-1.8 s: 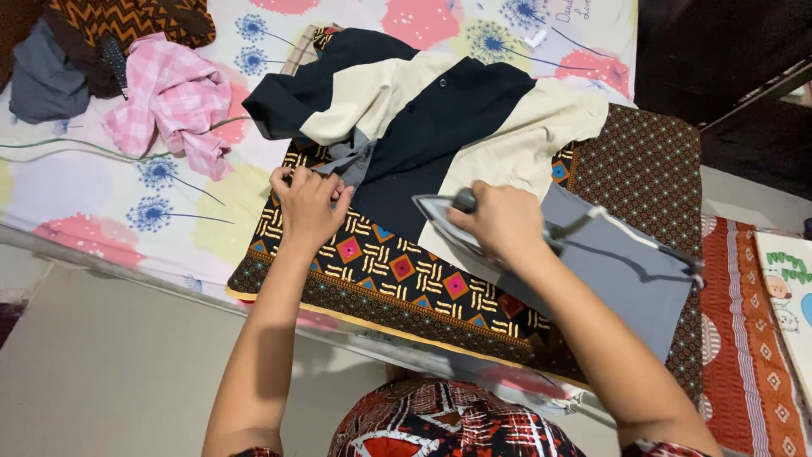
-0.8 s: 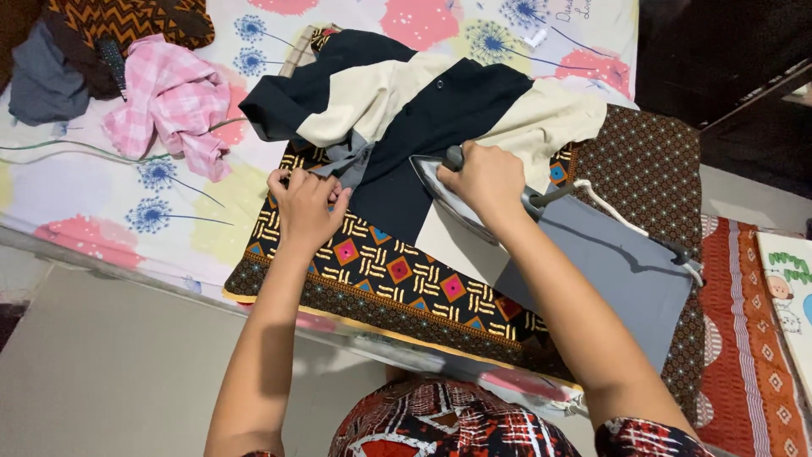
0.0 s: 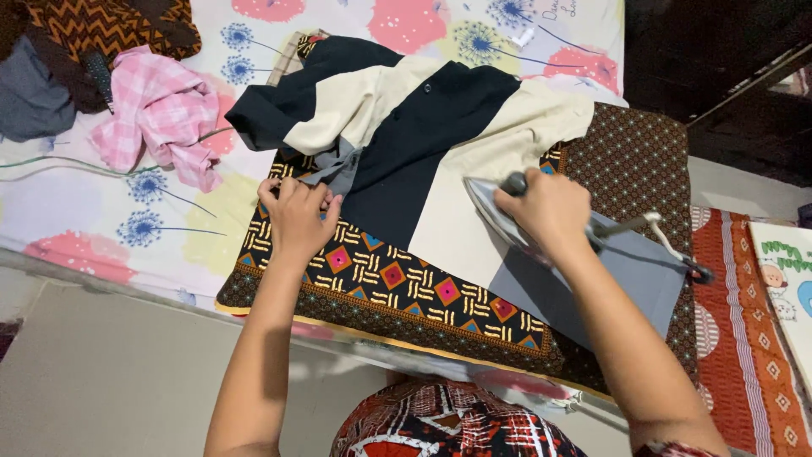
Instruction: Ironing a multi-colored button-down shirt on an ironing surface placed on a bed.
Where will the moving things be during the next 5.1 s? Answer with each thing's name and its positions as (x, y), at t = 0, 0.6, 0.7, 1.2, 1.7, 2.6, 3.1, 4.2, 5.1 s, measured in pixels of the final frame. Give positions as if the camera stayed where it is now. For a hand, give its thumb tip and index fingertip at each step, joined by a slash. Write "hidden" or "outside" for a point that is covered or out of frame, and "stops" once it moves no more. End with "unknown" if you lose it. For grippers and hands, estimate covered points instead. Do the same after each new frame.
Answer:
grey electric iron: (523, 220) (530, 229) (551, 244) (544, 205) (544, 253) (507, 222) (498, 211) (441, 224) (471, 234)
left hand: (338, 196)/(325, 202) (338, 197)/(325, 203) (338, 197)/(325, 203) (339, 197)/(324, 204) (340, 197)/(326, 204) (339, 197)/(325, 204) (339, 197)/(326, 204) (339, 197)/(324, 204) (371, 187)/(358, 188)
right hand: (496, 193)/(528, 192) (502, 206)/(534, 199) (520, 221)/(552, 215) (516, 176)/(546, 171) (517, 227)/(544, 222) (481, 199)/(511, 193) (469, 192)/(500, 187) (414, 212)/(441, 198) (441, 216)/(473, 208)

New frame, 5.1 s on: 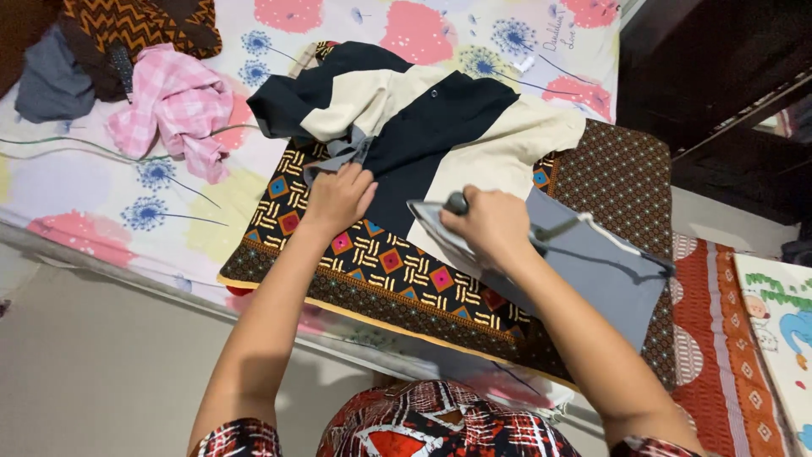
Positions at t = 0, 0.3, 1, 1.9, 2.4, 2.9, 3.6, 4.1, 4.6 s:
grey electric iron: (467, 235) (469, 230) (554, 224) (595, 271) (589, 315) (627, 297) (611, 351) (663, 284) (612, 344)
left hand: (374, 186)/(363, 185) (383, 188)/(373, 186) (392, 199)/(383, 192) (475, 242)/(486, 207) stops
right hand: (440, 215)/(470, 211) (445, 208)/(474, 201) (531, 196)/(564, 200) (570, 241)/(602, 247) (562, 292)/(592, 293) (596, 271)/(630, 276) (578, 335)/(615, 333) (635, 259)/(671, 270) (579, 330)/(617, 330)

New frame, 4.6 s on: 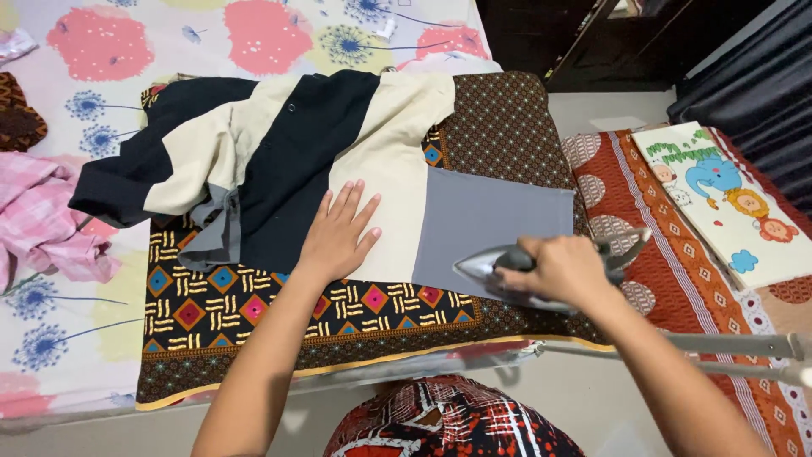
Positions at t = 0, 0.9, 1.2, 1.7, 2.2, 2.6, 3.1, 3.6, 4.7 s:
grey electric iron: (530, 274) (469, 242) (476, 282) (448, 210) (451, 226) (430, 213) (466, 175) (527, 68) (520, 101)
left hand: (376, 230)/(376, 195) (370, 227)/(370, 193) (371, 226)/(370, 192) (368, 226)/(363, 190) (355, 219)/(345, 186) (351, 217)/(329, 183) (352, 218)/(331, 184) (352, 219)/(331, 185) (421, 281)/(435, 251)
right hand: (498, 274)/(532, 259) (445, 232)/(472, 221) (454, 287)/(486, 264) (422, 192)/(453, 186) (420, 213)/(444, 206) (406, 203)/(433, 192) (435, 170)/(460, 154) (504, 70)/(524, 63) (565, 88)/(588, 80)

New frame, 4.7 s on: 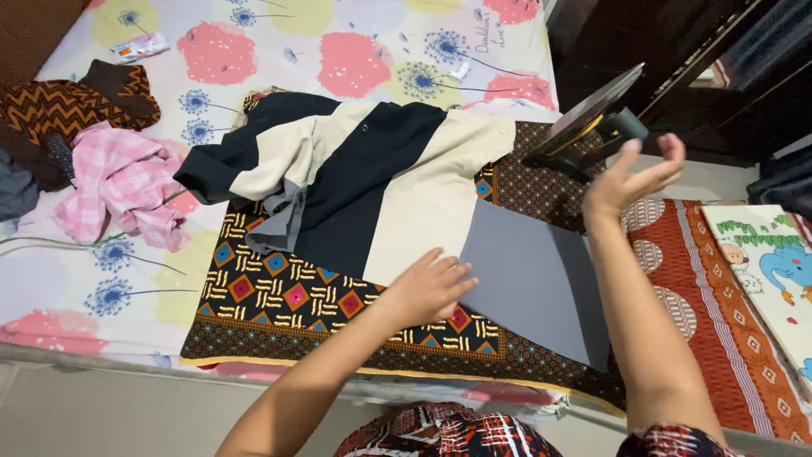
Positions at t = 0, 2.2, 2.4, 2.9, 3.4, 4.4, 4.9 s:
navy, cream and grey button-down shirt: (381, 197) (286, 78) (328, 150) (375, 228) (369, 229) (385, 216) (408, 220)
left hand: (452, 301)/(470, 275) (332, 230)/(343, 181) (326, 292)/(341, 248) (267, 243)/(298, 207) (260, 107)/(252, 111) (312, 223)/(273, 231) (252, 221)/(239, 213)

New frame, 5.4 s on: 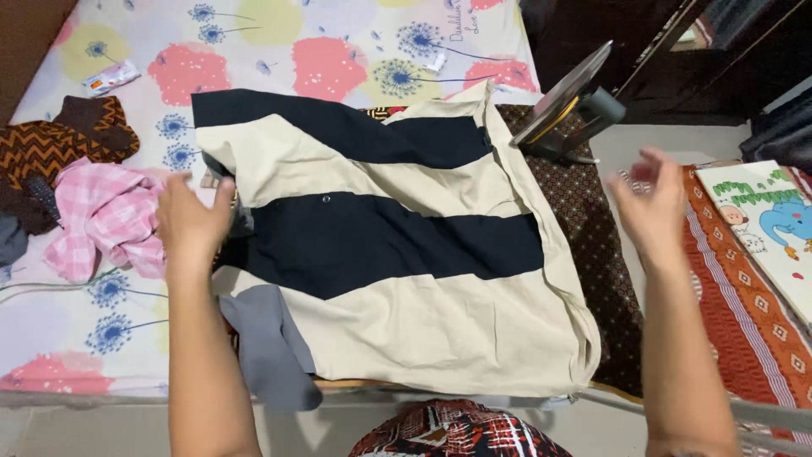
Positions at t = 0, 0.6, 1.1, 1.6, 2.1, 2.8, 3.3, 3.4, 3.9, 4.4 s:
grey electric iron: (571, 112) (571, 112) (571, 112) (578, 120) (585, 97) (578, 86) stops
navy, cream and grey button-down shirt: (387, 241) (377, 250) (389, 224) (395, 235) (397, 229) (402, 222) (399, 217) (399, 215) (414, 209) (410, 201)
left hand: (234, 187)/(190, 178) (233, 102)/(235, 103) (257, 64)/(219, 34) (230, 200)/(230, 194) (246, 177)/(239, 176) (256, 186)/(256, 189) (209, 179)/(185, 197) (234, 187)/(189, 189) (223, 195)/(198, 207) (244, 174)/(217, 165)
right hand: (610, 186)/(637, 168) (451, 119)/(452, 103) (509, 52)/(513, 24) (596, 157)/(634, 121) (599, 110)/(619, 91) (597, 128)/(636, 100) (537, 194)/(553, 180) (564, 188)/(566, 178) (594, 174)/(610, 161) (557, 165)/(568, 162)

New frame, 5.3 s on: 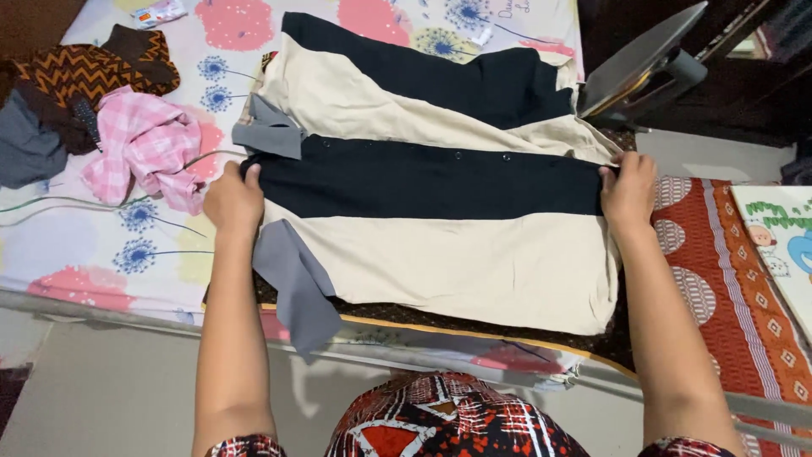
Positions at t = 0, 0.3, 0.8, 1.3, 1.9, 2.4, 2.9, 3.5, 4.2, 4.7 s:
grey electric iron: (641, 70) (641, 70) (641, 70) (641, 70) (641, 70) (641, 70) (659, 69) (527, 239) (522, 248) (522, 248)
navy, cream and grey button-down shirt: (431, 178) (430, 172) (430, 170) (432, 179) (430, 190) (429, 191) (429, 191) (429, 191) (433, 200) (430, 197)
left hand: (256, 168)/(239, 177) (261, 223)/(240, 214) (244, 260)/(232, 242) (254, 179)/(229, 167) (294, 144)/(282, 122) (372, 168)/(379, 143) (372, 151)/(369, 147) (372, 154)/(370, 151) (327, 52)/(311, 38) (291, 34)/(282, 37)
right hand: (606, 170)/(618, 169) (569, 267)/(579, 258) (594, 316)/(588, 308) (616, 217)/(621, 214) (588, 157)/(598, 159) (627, 133)/(661, 124) (671, 66)/(681, 55) (501, 236)/(533, 217) (580, 88)/(578, 89) (583, 56)/(583, 69)

